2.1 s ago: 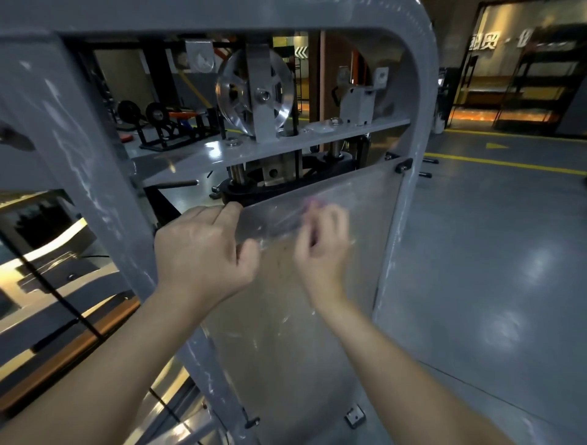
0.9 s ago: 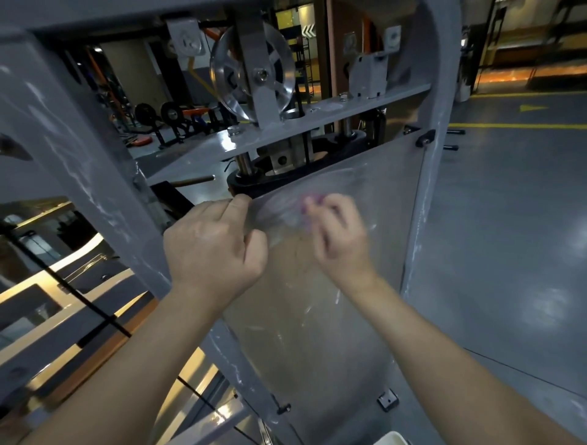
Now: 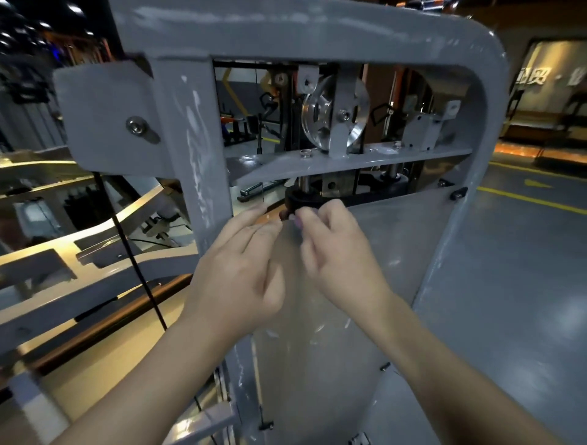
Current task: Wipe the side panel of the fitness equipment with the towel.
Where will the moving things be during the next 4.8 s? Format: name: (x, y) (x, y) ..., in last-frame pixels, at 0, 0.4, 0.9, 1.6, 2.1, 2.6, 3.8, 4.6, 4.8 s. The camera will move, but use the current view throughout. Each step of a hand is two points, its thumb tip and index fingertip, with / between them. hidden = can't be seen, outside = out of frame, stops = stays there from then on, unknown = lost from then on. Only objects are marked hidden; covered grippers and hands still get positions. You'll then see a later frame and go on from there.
small purple towel: (296, 221) (317, 217) (336, 233) (320, 219) (325, 236) (325, 269) (335, 282) (368, 261) (384, 266)
left hand: (261, 253)/(270, 225) (254, 256)/(267, 227) (288, 259)/(282, 214) (284, 264)/(281, 217) (286, 264)/(279, 218) (287, 266)/(278, 214) stops
right hand: (308, 231)/(303, 215) (327, 226)/(320, 208) (338, 242)/(339, 226) (314, 223)/(303, 220) (319, 243)/(316, 236) (310, 275)/(310, 265) (330, 286)/(342, 267) (364, 264)/(369, 254) (382, 271)/(384, 261)

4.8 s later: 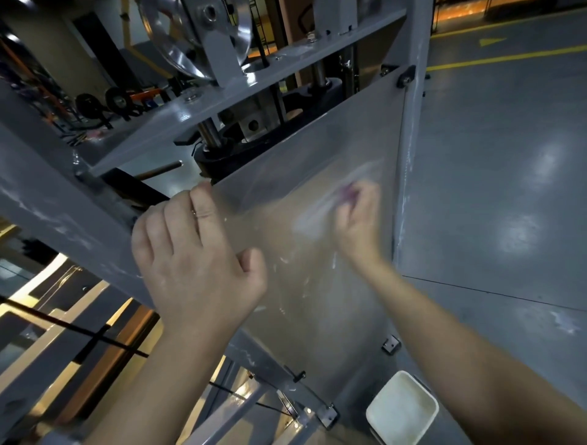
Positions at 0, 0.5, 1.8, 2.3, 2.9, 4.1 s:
small purple towel: (349, 195) (363, 175) (377, 190) (356, 197) (333, 270) (287, 297)
right hand: (350, 201)/(348, 189) (359, 185)/(358, 174) (376, 191)/(374, 192) (354, 194)/(349, 194) (329, 266)/(321, 264) (297, 301)/(286, 287)

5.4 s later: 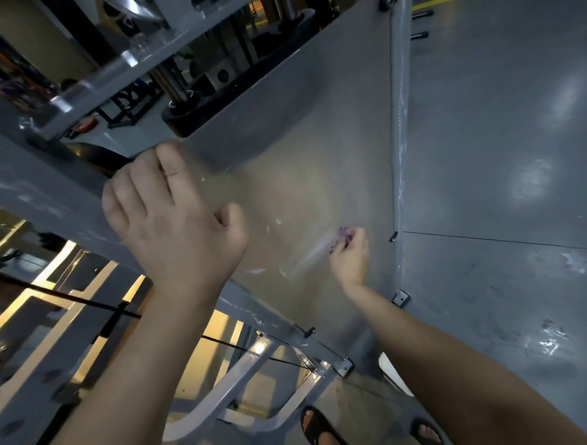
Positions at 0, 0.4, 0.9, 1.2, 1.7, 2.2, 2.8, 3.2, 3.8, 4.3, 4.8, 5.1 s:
small purple towel: (342, 239) (336, 237) (279, 277) (315, 240) (262, 275) (276, 251) (261, 212) (256, 208) (259, 252) (260, 240) (275, 250) (237, 134)
left hand: (206, 207)/(152, 148) (206, 211)/(154, 151) (205, 212)/(154, 151) (209, 210)/(156, 154) (209, 216)/(156, 154) (210, 216)/(156, 152) (215, 215)/(159, 152) (214, 215)/(159, 152) (200, 218)/(161, 149) (190, 213)/(159, 147) (194, 215)/(162, 151) (186, 219)/(155, 142)
right hand: (343, 240)/(340, 236) (336, 238)/(336, 235) (275, 273)/(275, 274) (315, 248)/(315, 240) (272, 275)/(254, 267) (296, 254)/(273, 250) (273, 220)/(253, 211) (265, 217)/(247, 207) (271, 253)/(256, 257) (277, 235)/(257, 244) (293, 244)/(272, 251) (253, 141)/(235, 138)

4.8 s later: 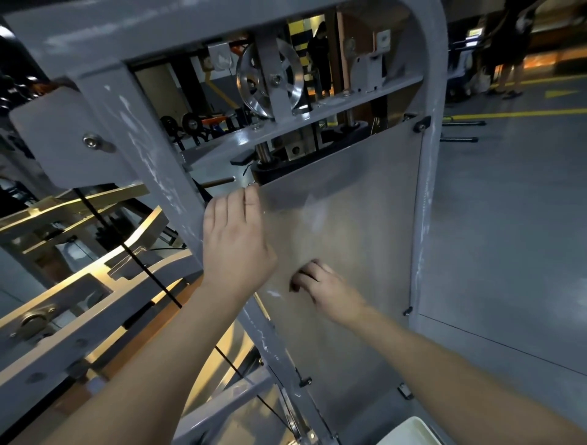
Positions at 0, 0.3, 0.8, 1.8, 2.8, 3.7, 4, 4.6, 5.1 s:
small purple towel: (297, 282) (295, 189) (256, 249) (265, 276) (269, 297) (258, 277) (283, 314) (272, 302) (304, 260)
left hand: (254, 234)/(246, 189) (248, 235)/(245, 183) (213, 264)/(173, 233) (230, 253)/(181, 228) (248, 274)/(200, 249) (250, 274)/(200, 248) (249, 273)/(201, 249) stops
right hand: (312, 281)/(294, 282) (305, 196)/(294, 191) (282, 248)/(259, 246) (292, 270)/(273, 269) (285, 301)/(268, 296) (279, 280)/(263, 273) (301, 326)/(285, 319) (283, 304)/(271, 301) (312, 255)/(302, 254)

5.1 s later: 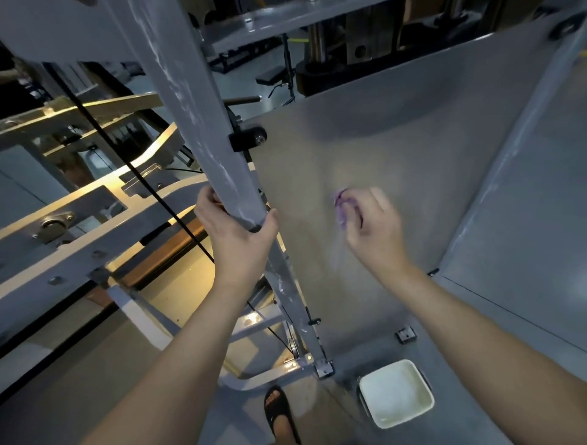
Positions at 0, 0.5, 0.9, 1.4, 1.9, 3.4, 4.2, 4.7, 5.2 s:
small purple towel: (343, 208) (361, 218) (390, 205) (350, 204) (310, 233) (341, 275) (416, 256) (405, 249) (365, 267)
left hand: (277, 211)/(221, 179) (275, 212)/(218, 181) (276, 212)/(217, 180) (278, 211)/(221, 180) (276, 211)/(218, 178) (285, 258)/(247, 242) (354, 291)/(351, 275) (344, 281)/(347, 264) (342, 280)/(349, 261)
right hand: (355, 203)/(343, 200) (371, 222)/(360, 213) (398, 206)/(391, 195) (358, 215)/(344, 201) (328, 237)/(310, 232) (357, 282)/(342, 273) (422, 256)/(421, 249) (406, 254)/(405, 248) (370, 272)/(364, 265)

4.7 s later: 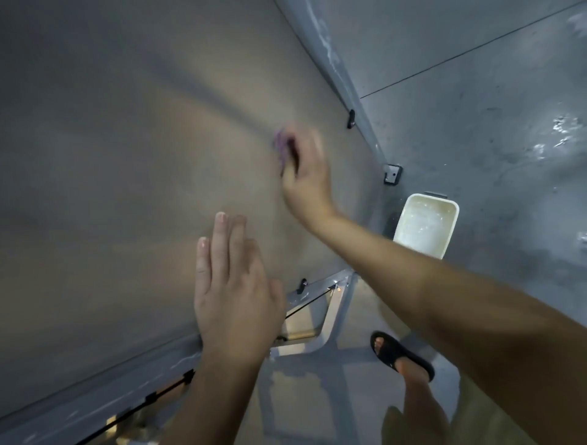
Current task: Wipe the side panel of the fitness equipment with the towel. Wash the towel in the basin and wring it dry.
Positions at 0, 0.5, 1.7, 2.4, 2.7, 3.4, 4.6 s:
small purple towel: (284, 149) (269, 217) (307, 192) (338, 293) (378, 295) (335, 334) (411, 341)
left hand: (254, 276)/(240, 248) (251, 276)/(237, 243) (249, 275)/(243, 252) (289, 316)/(295, 296) (358, 297)/(346, 280) (326, 343)/(308, 336) (399, 353)/(396, 349)
right hand: (291, 153)/(283, 149) (278, 216)/(265, 217) (308, 197)/(303, 193) (342, 279)/(340, 277) (375, 279)/(370, 269) (345, 291)/(351, 304) (413, 320)/(412, 322)

